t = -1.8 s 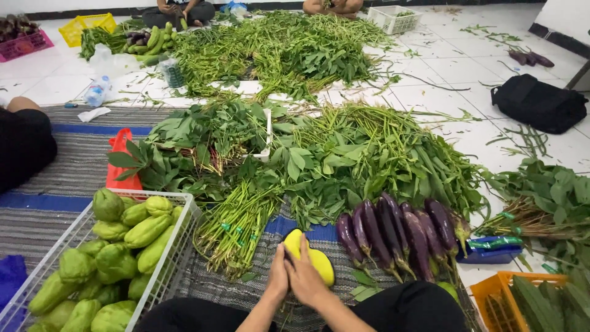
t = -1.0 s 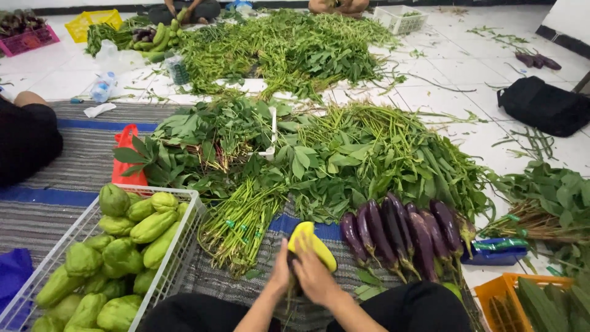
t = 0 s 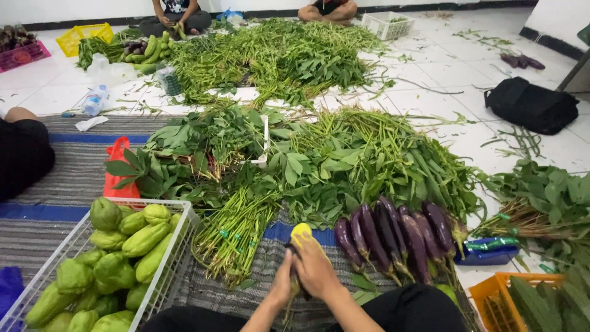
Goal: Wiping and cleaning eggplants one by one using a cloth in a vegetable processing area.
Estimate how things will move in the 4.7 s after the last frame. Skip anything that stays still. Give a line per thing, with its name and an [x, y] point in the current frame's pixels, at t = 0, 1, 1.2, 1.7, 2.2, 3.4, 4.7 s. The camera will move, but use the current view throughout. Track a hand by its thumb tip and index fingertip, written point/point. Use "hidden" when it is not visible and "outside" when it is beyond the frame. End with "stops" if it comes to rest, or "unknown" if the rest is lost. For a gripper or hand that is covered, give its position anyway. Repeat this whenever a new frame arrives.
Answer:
yellow and gray cloth: [303, 239] [291, 251] [305, 263] [322, 270] [308, 256] [306, 240] [283, 248]
purple eggplant: [293, 269] [284, 266] [296, 271] [310, 263] [286, 261] [312, 263] [269, 273]
left hand: [289, 250]/[311, 250] [272, 247]/[297, 248] [291, 259]/[310, 260] [307, 269]/[309, 260] [284, 258]/[284, 252] [303, 273]/[304, 264] [253, 249]/[280, 251]
right hand: [292, 251]/[292, 235] [283, 270]/[281, 241] [298, 245]/[289, 241] [333, 232]/[326, 237] [286, 262]/[285, 243] [333, 240]/[324, 241] [273, 284]/[268, 259]

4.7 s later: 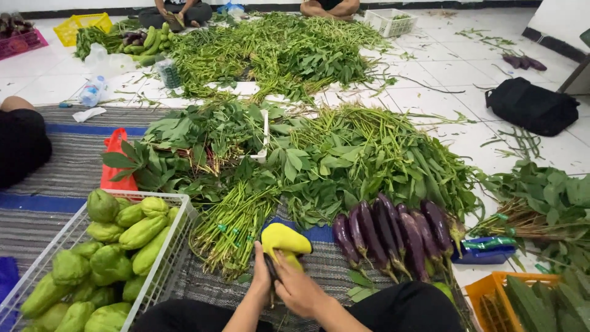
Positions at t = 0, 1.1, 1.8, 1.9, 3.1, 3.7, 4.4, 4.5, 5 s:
yellow and gray cloth: [285, 243] [295, 243] [298, 240] [296, 235] [307, 238] [294, 259] [282, 248] [281, 246] [304, 243]
purple eggplant: [270, 267] hidden hidden hidden [306, 259] [273, 247] [284, 258] [285, 259] [294, 268]
left hand: [255, 243]/[282, 246] [282, 253]/[282, 243] [298, 269]/[301, 264] [296, 270]/[300, 261] [303, 270]/[300, 252] [273, 250]/[272, 241] [262, 248]/[269, 248] [266, 245]/[275, 247] [289, 255]/[294, 248]
right hand: [275, 278]/[270, 254] [280, 283]/[273, 247] [286, 249]/[300, 223] [291, 250]/[301, 221] [324, 237]/[312, 239] [300, 256]/[294, 255] [278, 277]/[268, 256] [277, 268]/[267, 251] [309, 237]/[304, 225]

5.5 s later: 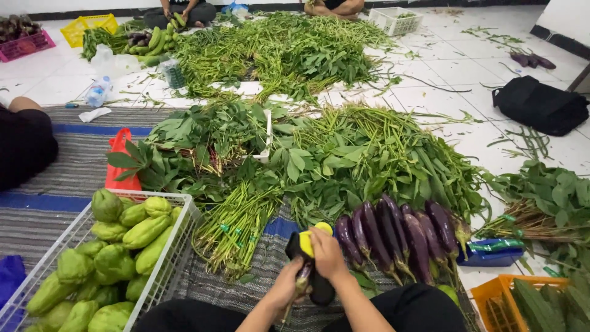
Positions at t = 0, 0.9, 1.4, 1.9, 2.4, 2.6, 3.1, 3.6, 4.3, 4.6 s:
yellow and gray cloth: [309, 249] [313, 242] [305, 250] [281, 269] [296, 263] [291, 265] [279, 261] [314, 253] [321, 249] [288, 242]
purple eggplant: [304, 272] [295, 250] [283, 244] [272, 237] hidden hidden hidden [305, 279] [312, 271] [313, 265]
left hand: [300, 259]/[313, 272] [300, 260]/[293, 242] [298, 267]/[302, 264] [274, 247]/[271, 234] [313, 256]/[311, 238] [319, 281]/[317, 267] [299, 319]/[301, 317] [303, 266]/[310, 275] [308, 262]/[318, 262] [290, 252]/[294, 248]
right hand: [313, 237]/[309, 228] [327, 233]/[318, 226] [312, 239]/[311, 227] [287, 276]/[285, 259] [302, 248]/[305, 224] [296, 247]/[302, 223] [283, 275]/[281, 245] [320, 234]/[331, 220] [330, 226]/[333, 218] [289, 254]/[292, 229]

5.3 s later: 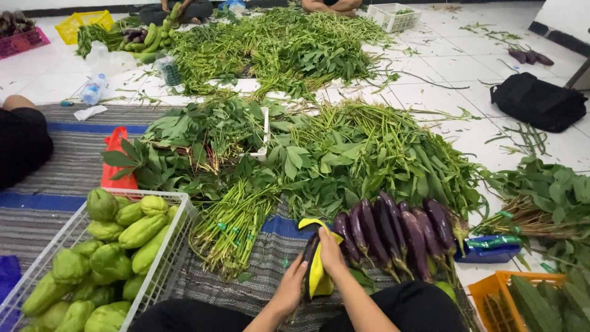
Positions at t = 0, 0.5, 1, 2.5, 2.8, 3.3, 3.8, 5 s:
yellow and gray cloth: [319, 262] [295, 251] [318, 261] [308, 252] [329, 243] [282, 251] [310, 259] [283, 234]
purple eggplant: [310, 253] [288, 242] [305, 252] [302, 264] [321, 264] [311, 269] [302, 275] [286, 265]
left hand: [304, 265]/[309, 254] [287, 254]/[297, 260] [303, 263]/[301, 248] [299, 255]/[307, 248] [309, 268]/[311, 283] [251, 251]/[271, 244] [301, 260]/[305, 257] [277, 259]/[281, 264]
right hand: [325, 230]/[320, 231] [285, 269]/[294, 244] [320, 237]/[310, 245] [319, 234]/[302, 253] [350, 227]/[345, 228] [271, 276]/[262, 258] [313, 237]/[316, 248] [293, 256]/[281, 240]

